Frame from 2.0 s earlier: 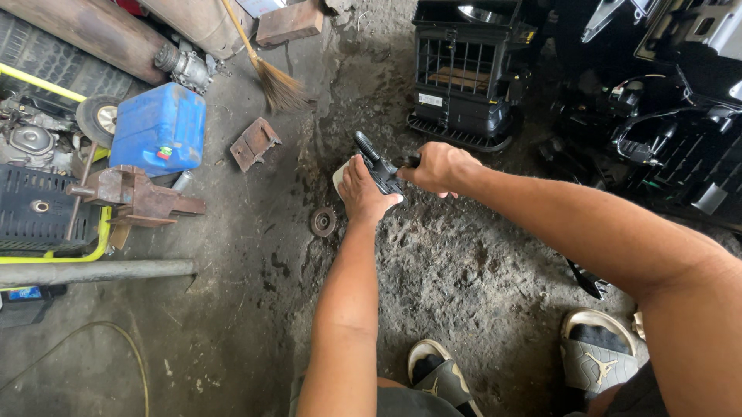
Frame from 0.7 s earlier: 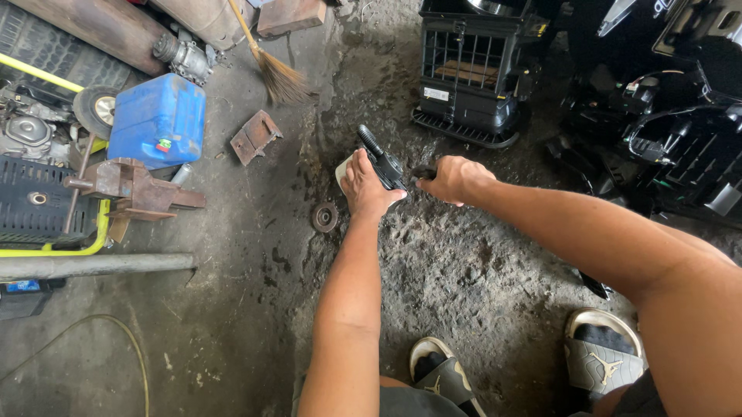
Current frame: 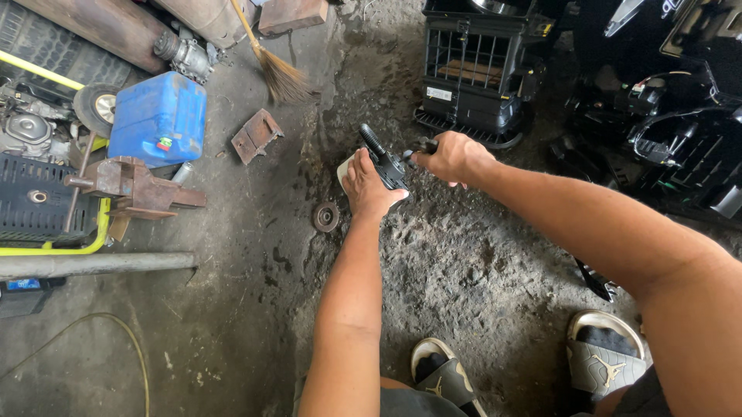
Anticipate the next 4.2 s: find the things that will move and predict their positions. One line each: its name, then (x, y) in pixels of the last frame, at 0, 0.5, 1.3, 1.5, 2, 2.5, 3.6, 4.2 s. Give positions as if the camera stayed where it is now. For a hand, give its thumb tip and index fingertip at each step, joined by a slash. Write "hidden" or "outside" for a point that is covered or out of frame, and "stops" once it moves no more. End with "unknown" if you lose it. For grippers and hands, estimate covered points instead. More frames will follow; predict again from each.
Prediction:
blower motor with white fan wheel and black tube: (381, 170) (382, 170) (383, 172) (387, 186) (385, 193) (388, 199) (384, 192) (387, 198)
air blow gun with red trigger and yellow hose: (430, 146) (424, 139) (418, 137) (419, 139) (420, 150) (424, 162) (444, 135) (415, 157)
left hand: (405, 195)/(361, 148) (405, 195)/(363, 148) (405, 196)/(364, 150) (397, 169)/(374, 156) (380, 184)/(367, 166) (386, 187)/(362, 160) (381, 157)/(370, 154) (381, 166)/(372, 162)
right hand: (413, 156)/(434, 164) (404, 151)/(418, 158) (398, 148)/(414, 155) (401, 151)/(413, 156) (404, 165)/(423, 174) (412, 177)/(445, 189) (421, 151)/(437, 162) (397, 170)/(428, 181)

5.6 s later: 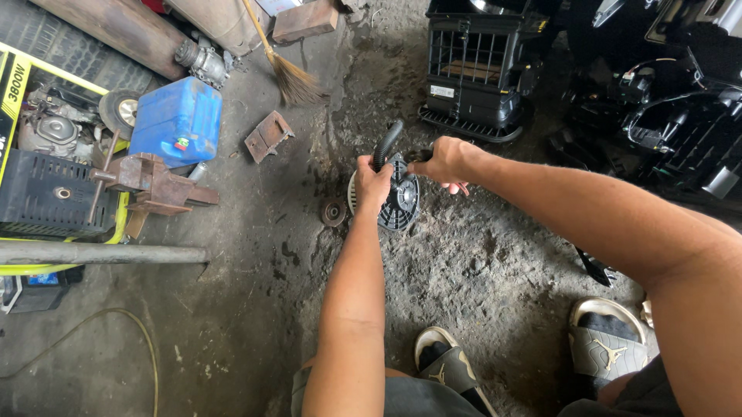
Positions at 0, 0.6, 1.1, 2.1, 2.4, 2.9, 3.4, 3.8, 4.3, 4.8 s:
blower motor with white fan wheel and black tube: (394, 193) (393, 196) (394, 194) (377, 201) (384, 198) (381, 199) stops
air blow gun with red trigger and yellow hose: (427, 155) (423, 164) (433, 153) (417, 155) (412, 159) (427, 152) (427, 163) (428, 172) (427, 178) (419, 191)
left hand: (389, 165)/(377, 162) (389, 166)/(378, 162) (389, 166)/(378, 163) (349, 177)/(343, 173) (361, 173)/(354, 170) (358, 174)/(351, 171) stops
right hand: (409, 170)/(440, 181) (407, 180)/(439, 190) (419, 171)/(450, 181) (401, 168)/(424, 175) (397, 168)/(427, 181) (411, 162)/(442, 176) (414, 179)/(439, 192) (416, 186)/(439, 196) (417, 193)/(435, 199) (407, 204)/(429, 211)

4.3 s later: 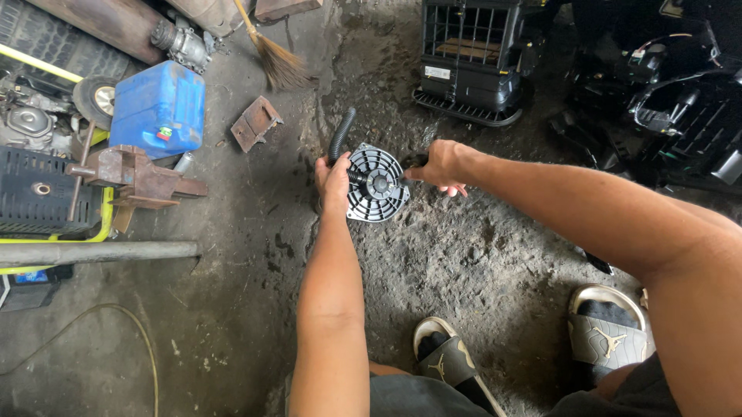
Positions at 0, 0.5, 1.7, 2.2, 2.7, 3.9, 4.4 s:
air blow gun with red trigger and yellow hose: (422, 161) (413, 176) (400, 173) (408, 155) (410, 144) (402, 157) (402, 155)
left hand: (347, 157)/(339, 155) (346, 155)/(338, 158) (362, 153)/(352, 148) (364, 151)/(354, 146) (357, 151)/(350, 145) (343, 163)/(341, 157) (347, 168)/(347, 160)
right hand: (411, 177)/(431, 183) (401, 190)/(425, 196) (378, 186)/(404, 183) (388, 169)/(406, 156) (390, 154)/(411, 150) (384, 169)/(402, 175) (383, 168)/(400, 173)

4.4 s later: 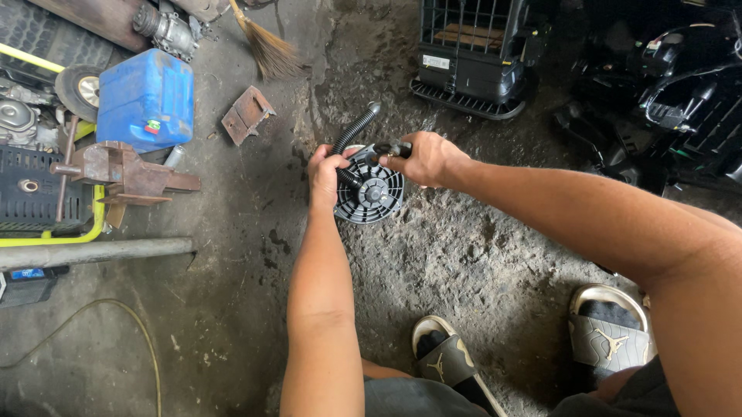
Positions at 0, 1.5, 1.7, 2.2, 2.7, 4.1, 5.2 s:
blower motor with white fan wheel and black tube: (366, 186) (366, 183) (366, 182) (367, 182) (363, 180) (346, 210) (362, 169)
air blow gun with red trigger and yellow hose: (401, 149) (414, 160) (417, 160) (415, 152) (414, 142) (392, 198) (388, 151)
left hand: (343, 161)/(343, 153) (344, 156)/(341, 147) (343, 156)/(340, 146) (348, 154)/(345, 145) (336, 153)/(328, 147) (334, 229)/(333, 198) (354, 191)/(335, 154)
right hand: (381, 163)/(399, 168) (398, 172)/(426, 180) (403, 169)/(432, 178) (396, 170)/(417, 175) (401, 157)/(424, 170) (374, 215)/(387, 209) (368, 167)/(392, 166)

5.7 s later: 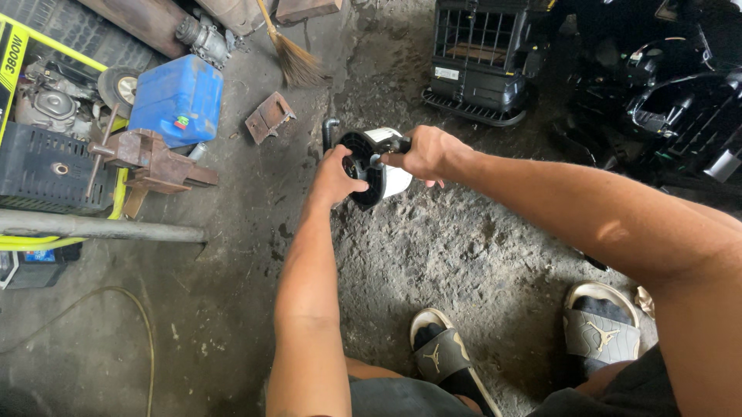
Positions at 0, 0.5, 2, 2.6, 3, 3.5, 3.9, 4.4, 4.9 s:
blower motor with white fan wheel and black tube: (373, 167) (370, 165) (390, 203) (387, 196) stops
air blow gun with red trigger and yellow hose: (401, 145) (402, 143) (440, 134) (475, 118) (467, 79) (449, 84) (443, 92) (442, 96) (447, 92)
left hand: (364, 187)/(350, 153) (353, 188)/(349, 149) (380, 170)/(388, 145) (432, 161)/(432, 146) (402, 131)/(397, 121) (397, 131)/(389, 120) stops
right hand: (383, 160)/(404, 162) (384, 158)/(401, 160) (421, 147)/(437, 159) (458, 134)/(479, 148) (441, 97)/(471, 120) (418, 99)/(448, 123) (414, 104)/(437, 126) (411, 106)/(434, 129) (417, 104)/(442, 127)

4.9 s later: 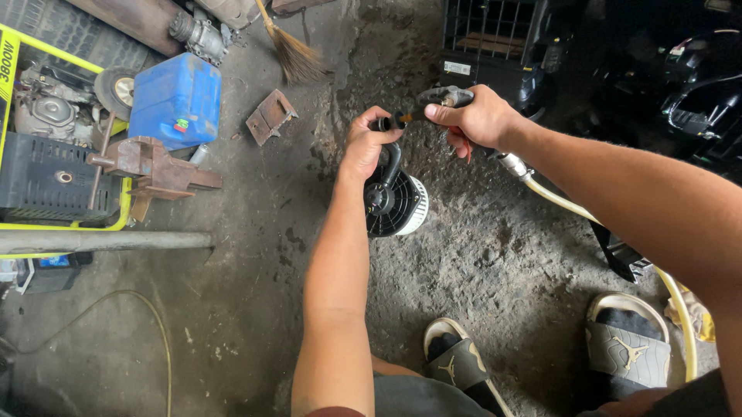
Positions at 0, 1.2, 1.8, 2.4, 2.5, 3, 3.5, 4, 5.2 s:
blower motor with white fan wheel and black tube: (392, 205) (391, 204) (389, 206) (390, 200) (389, 200) (384, 123) (323, 97) (314, 99) (292, 92)
air blow gun with red trigger and yellow hose: (457, 97) (456, 92) (474, 80) (456, 160) (456, 160) (446, 89) (422, 109) (411, 107) (409, 111)
left hand: (401, 132)/(392, 123) (401, 132)/(393, 122) (391, 131)/(384, 120) (426, 209)/(388, 163) (421, 202)/(382, 168) (360, 110)/(364, 111) (278, 109)/(299, 92) (268, 121)/(298, 99) (255, 134)/(275, 91)
right hand: (424, 110)/(451, 134) (423, 109)/(454, 133) (444, 97)/(477, 123) (441, 180)/(467, 190) (442, 178)/(474, 188) (413, 111)/(447, 136) (384, 135)/(426, 149) (377, 130)/(418, 133) (372, 141)/(419, 118)

